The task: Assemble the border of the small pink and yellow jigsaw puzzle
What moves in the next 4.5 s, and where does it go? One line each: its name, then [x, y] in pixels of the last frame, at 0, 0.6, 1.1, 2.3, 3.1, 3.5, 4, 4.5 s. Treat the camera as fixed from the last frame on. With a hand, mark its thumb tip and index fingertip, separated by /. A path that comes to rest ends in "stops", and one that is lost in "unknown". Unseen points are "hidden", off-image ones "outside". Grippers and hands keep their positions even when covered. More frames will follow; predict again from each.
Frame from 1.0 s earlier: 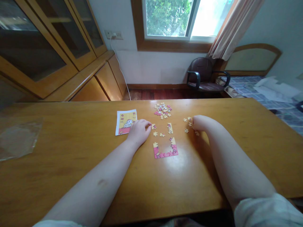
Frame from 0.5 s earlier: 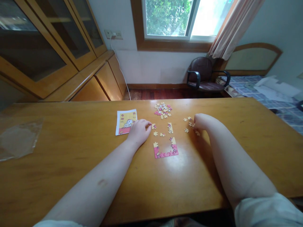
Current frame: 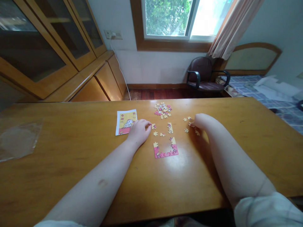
left hand: [150, 126]/[151, 127] [150, 126]/[151, 127] [150, 126]/[151, 127] [158, 129]/[158, 126] [154, 127]/[154, 124] stops
right hand: [192, 125]/[195, 127] [197, 128]/[196, 126] [197, 128]/[194, 128] [160, 127]/[163, 126] [162, 126]/[160, 127] [161, 126]/[160, 127] [159, 127]/[158, 127] [159, 127]/[157, 127]

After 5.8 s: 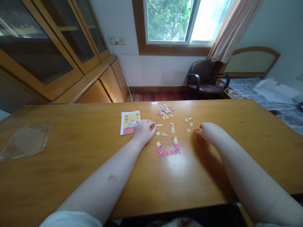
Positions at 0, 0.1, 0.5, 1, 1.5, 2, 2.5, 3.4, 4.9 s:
yellow puzzle edge piece: [198, 132] [198, 132] [197, 133] [184, 128] [169, 124] stops
left hand: [155, 127]/[156, 125] [155, 127]/[156, 125] [156, 126]/[156, 125] [157, 127]/[159, 127] [158, 126]/[161, 126] [162, 120]/[164, 119] [165, 124]/[166, 123] [167, 126]/[171, 126] [163, 125]/[166, 127]
right hand: [198, 132]/[200, 131] [198, 132]/[200, 133] [198, 135]/[198, 134] [187, 129]/[184, 129] [172, 122]/[169, 122] [170, 123]/[168, 122] [172, 121]/[169, 120] [172, 120]/[172, 124] [172, 120]/[171, 123]

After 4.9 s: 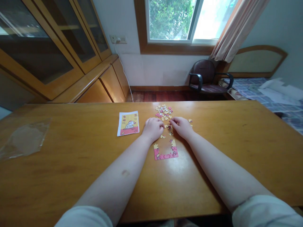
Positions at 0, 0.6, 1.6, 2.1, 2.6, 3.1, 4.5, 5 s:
left hand: [162, 127]/[164, 129] [161, 126]/[164, 127] [163, 126]/[165, 127] [162, 126]/[165, 127] [162, 126]/[165, 128] [162, 126]/[165, 127] [155, 119]/[158, 118] [155, 119]/[158, 118]
right hand: [171, 121]/[170, 124] [170, 122]/[169, 125] [169, 123]/[169, 126] [170, 122]/[170, 126] [169, 123]/[169, 126] [169, 123]/[169, 126] [178, 115]/[176, 114] [186, 122]/[185, 119]

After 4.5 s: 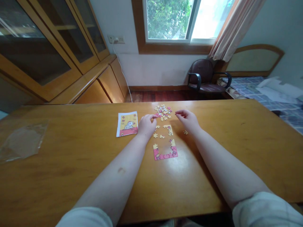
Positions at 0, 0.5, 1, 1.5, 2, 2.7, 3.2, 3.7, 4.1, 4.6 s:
yellow puzzle edge piece: hidden [184, 120] [182, 121] [171, 120] [167, 122] [164, 126] stops
left hand: [154, 119]/[157, 118] [154, 119]/[158, 118] [155, 119]/[158, 118] [161, 121]/[164, 120] [166, 127]/[167, 123] [164, 127]/[162, 126] [164, 127]/[163, 126] [163, 126]/[162, 126] [160, 127]/[161, 126] [157, 122]/[160, 121]
right hand: [177, 115]/[175, 114] [185, 122]/[184, 119] [184, 125]/[183, 123] [172, 121]/[173, 120] [167, 124]/[170, 122] [169, 124]/[168, 124] [168, 126]/[166, 127] [168, 126]/[167, 127] [168, 126]/[167, 127] [170, 129]/[163, 128]

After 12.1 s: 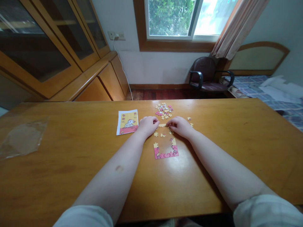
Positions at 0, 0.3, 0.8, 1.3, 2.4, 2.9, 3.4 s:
left hand: [158, 123]/[158, 125] [157, 120]/[157, 124] [149, 113]/[152, 115] [146, 115]/[148, 119] [152, 132]/[154, 132] [154, 133]/[154, 133] [155, 134]/[156, 137]
right hand: [170, 126]/[167, 126] [171, 126]/[167, 126] [187, 113]/[184, 112] [192, 112]/[191, 111] [192, 113]/[191, 114] [191, 114]/[190, 115] [190, 116]/[191, 117]

